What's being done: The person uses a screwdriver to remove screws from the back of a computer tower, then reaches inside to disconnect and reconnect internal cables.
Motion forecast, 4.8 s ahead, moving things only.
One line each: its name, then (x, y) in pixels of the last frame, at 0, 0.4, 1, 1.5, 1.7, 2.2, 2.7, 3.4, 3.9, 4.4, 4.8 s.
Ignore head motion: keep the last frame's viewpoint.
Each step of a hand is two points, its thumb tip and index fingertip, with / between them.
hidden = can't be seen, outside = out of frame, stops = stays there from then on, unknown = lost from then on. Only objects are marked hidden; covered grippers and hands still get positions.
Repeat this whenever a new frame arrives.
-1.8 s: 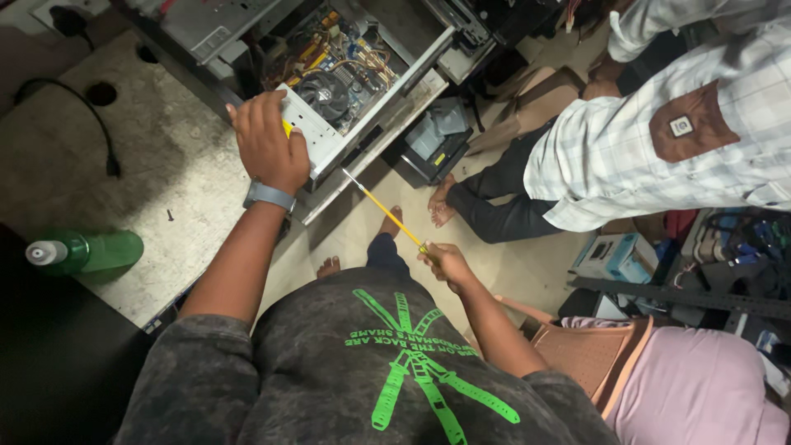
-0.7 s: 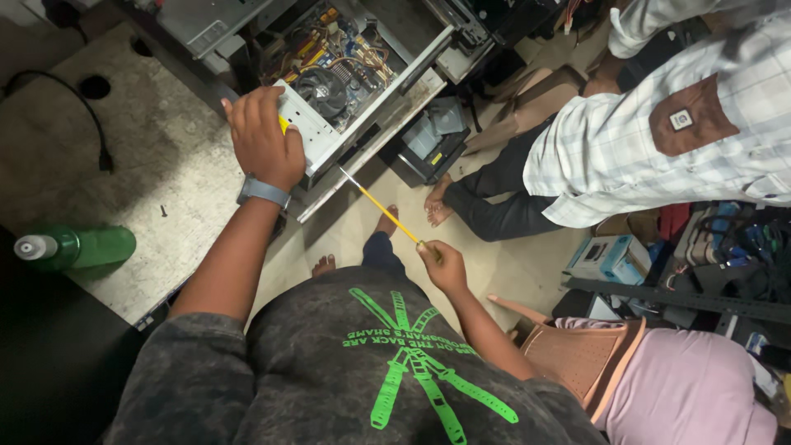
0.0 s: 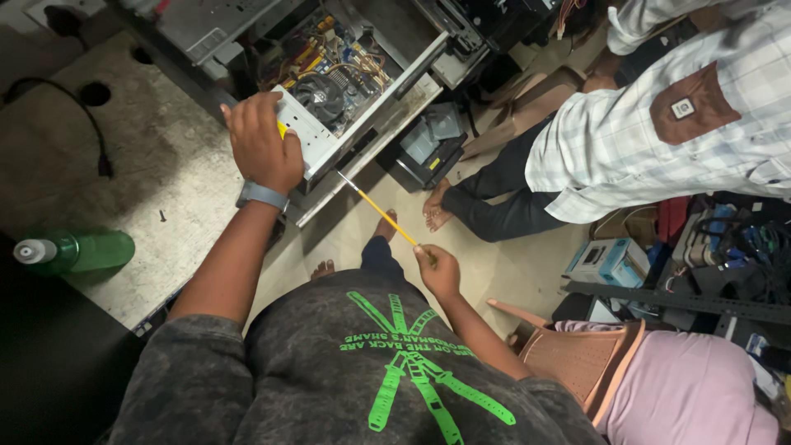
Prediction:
yellow screwdriver: (389, 221) (389, 221) (388, 220) (387, 222) (398, 236) (413, 245) (351, 176) (254, 127) (272, 112) (272, 109) (266, 106)
left hand: (291, 134)/(278, 94) (293, 135)/(279, 94) (293, 134)/(280, 96) (292, 132)/(279, 94) (287, 173)/(260, 143) (308, 270)/(309, 258) (376, 175)/(385, 170) (257, 116)/(263, 110) (279, 102)/(286, 100) (277, 99)/(285, 96) (278, 95)/(284, 101)
right hand: (417, 248)/(419, 251) (415, 250)/(416, 255) (417, 245)/(415, 257) (419, 246)/(413, 262) (428, 264)/(424, 278) (441, 277)/(437, 292) (402, 208)/(395, 210) outside outside outside outside

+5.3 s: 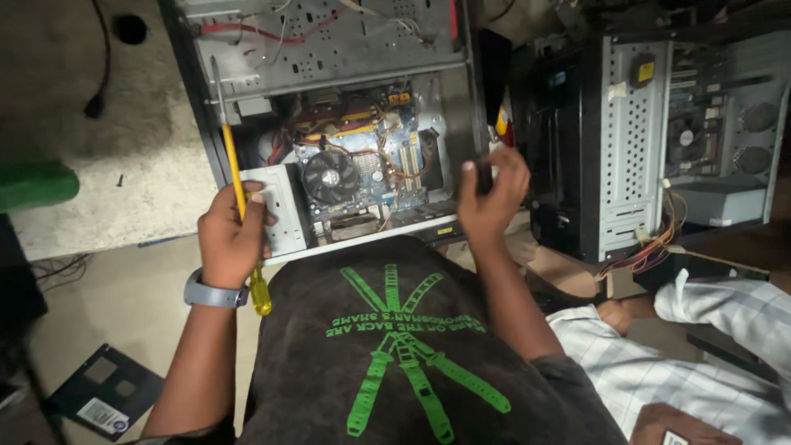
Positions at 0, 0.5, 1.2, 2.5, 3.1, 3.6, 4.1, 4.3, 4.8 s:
yellow screwdriver: (239, 193) (237, 203) (241, 203) (168, 190) (181, 153) (186, 171) stops
power cable bundle with wide white connector: (307, 126) (307, 126) (307, 126) (307, 126) (307, 126) (307, 126) (330, 126) (338, 125) (308, 130)
left hand: (259, 199)/(262, 193) (261, 201)/(263, 196) (259, 201)/(260, 195) (167, 191)/(181, 176) (185, 164)/(178, 160) (315, 165)/(313, 142) (342, 135)/(316, 111) (341, 141)/(327, 127) (312, 148)/(297, 138)
right hand: (466, 164)/(481, 162) (357, 424)/(362, 397) (427, 377)/(445, 361) (428, 184)/(447, 197) (427, 185)/(440, 198) (429, 190)/(439, 198) (429, 195)/(443, 200) (429, 196)/(442, 201) (425, 193)/(438, 196)

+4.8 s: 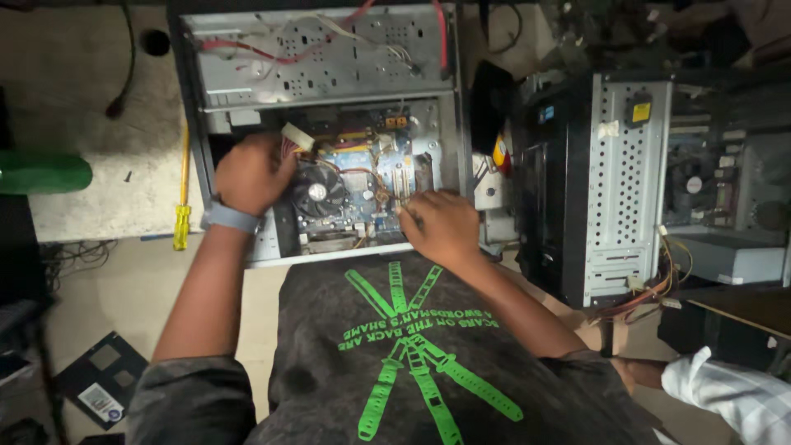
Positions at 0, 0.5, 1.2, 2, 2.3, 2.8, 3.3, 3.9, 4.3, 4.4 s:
power cable bundle with wide white connector: (295, 138) (291, 142) (294, 145) (286, 131) (286, 129) (296, 150) (302, 154) (302, 135) (314, 132) (324, 129)
orange and yellow power lead with black connectors: (373, 180) (368, 173) (359, 162) (357, 160) (358, 159) (357, 163) (356, 164) (356, 162) (374, 180) (374, 180)
left hand: (297, 156)/(284, 145) (281, 154)/(284, 133) (291, 150)/(295, 136) (284, 138)/(279, 128) (282, 138)/(280, 133) (290, 156)/(295, 146) (302, 175)/(293, 150) (300, 148)/(289, 130) (305, 139)/(292, 143) (317, 134)/(312, 138)
right hand: (399, 210)/(413, 214) (331, 148)/(327, 135) (343, 151)/(348, 148) (359, 169)/(357, 162) (360, 170)/(363, 163) (358, 170)/(358, 165) (354, 169)/(355, 161) (356, 167)/(355, 157) (344, 139)/(339, 112) (339, 139)/(334, 102)

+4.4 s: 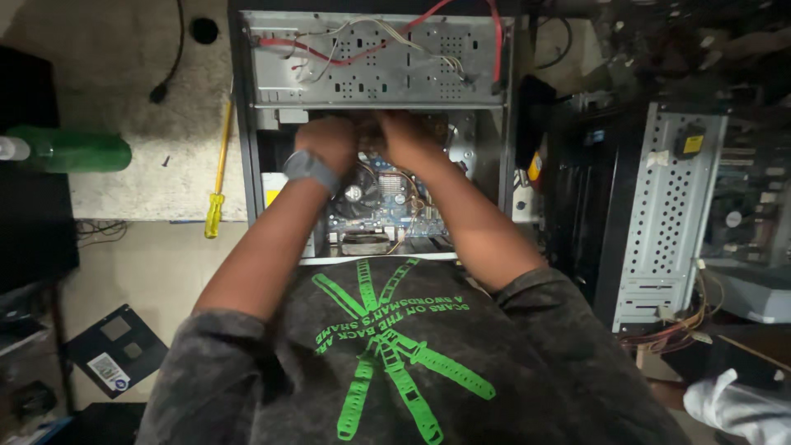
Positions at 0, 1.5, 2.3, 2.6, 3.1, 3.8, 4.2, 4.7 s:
left hand: (355, 135)/(348, 138) (352, 120)/(354, 107) (356, 112)/(357, 98) (357, 114)/(357, 104) (368, 117)/(367, 104) (372, 116)/(371, 88) (371, 119)/(370, 96) (366, 119)/(365, 102)
right hand: (374, 140)/(373, 103) (385, 113)/(382, 84) (380, 123)/(373, 94) (376, 107)/(377, 87) (370, 98)/(375, 83) (380, 92)/(384, 72) (370, 90)/(374, 80) (371, 94)/(378, 77)

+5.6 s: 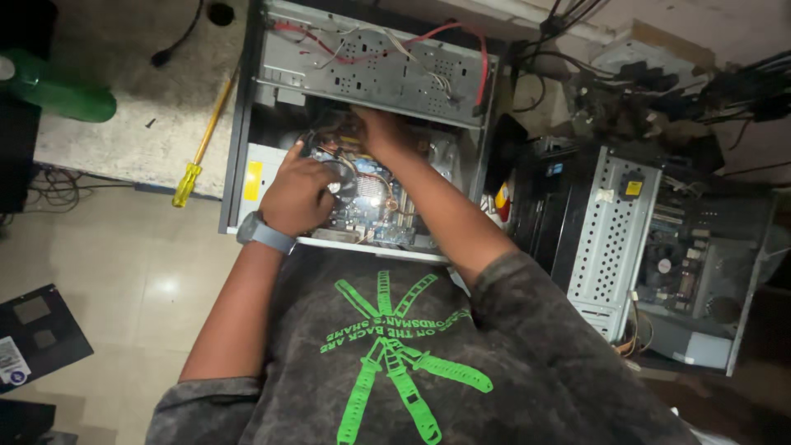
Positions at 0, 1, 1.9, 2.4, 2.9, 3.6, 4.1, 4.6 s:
orange and yellow power lead with black connectors: (382, 187) (382, 187) (390, 206) (374, 195) (388, 198) (390, 198) (390, 194) (397, 193)
left hand: (325, 193)/(338, 181) (328, 184)/(334, 169) (333, 167)/(337, 160) (333, 172)/(338, 168) (335, 181)/(339, 175) (336, 192)/(338, 186) stops
right hand: (352, 123)/(356, 108) (415, 194)/(414, 173) (395, 227)/(399, 217) (416, 207)/(442, 189) (404, 203)/(426, 192) (413, 191)/(438, 182) (418, 191)/(433, 174) (410, 201)/(432, 188)

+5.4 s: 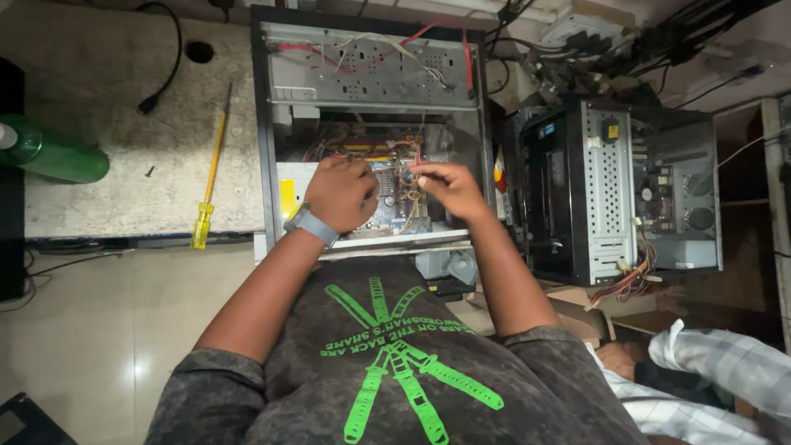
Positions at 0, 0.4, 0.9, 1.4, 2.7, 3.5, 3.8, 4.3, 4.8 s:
orange and yellow power lead with black connectors: (410, 158) (396, 153) (278, 129) (260, 134) (284, 132) (299, 114) (327, 124) (333, 132) (313, 140)
left hand: (373, 199)/(370, 192) (375, 211)/(386, 187) (336, 150)/(337, 123) (303, 153)/(304, 126) (226, 143)/(222, 112) (267, 130)/(261, 121) (300, 126)/(306, 117) (308, 142)/(312, 122) (350, 159)/(356, 149)
right hand: (422, 182)/(413, 170) (436, 161)/(409, 142) (441, 189)/(443, 184) (444, 191)/(449, 193) stops

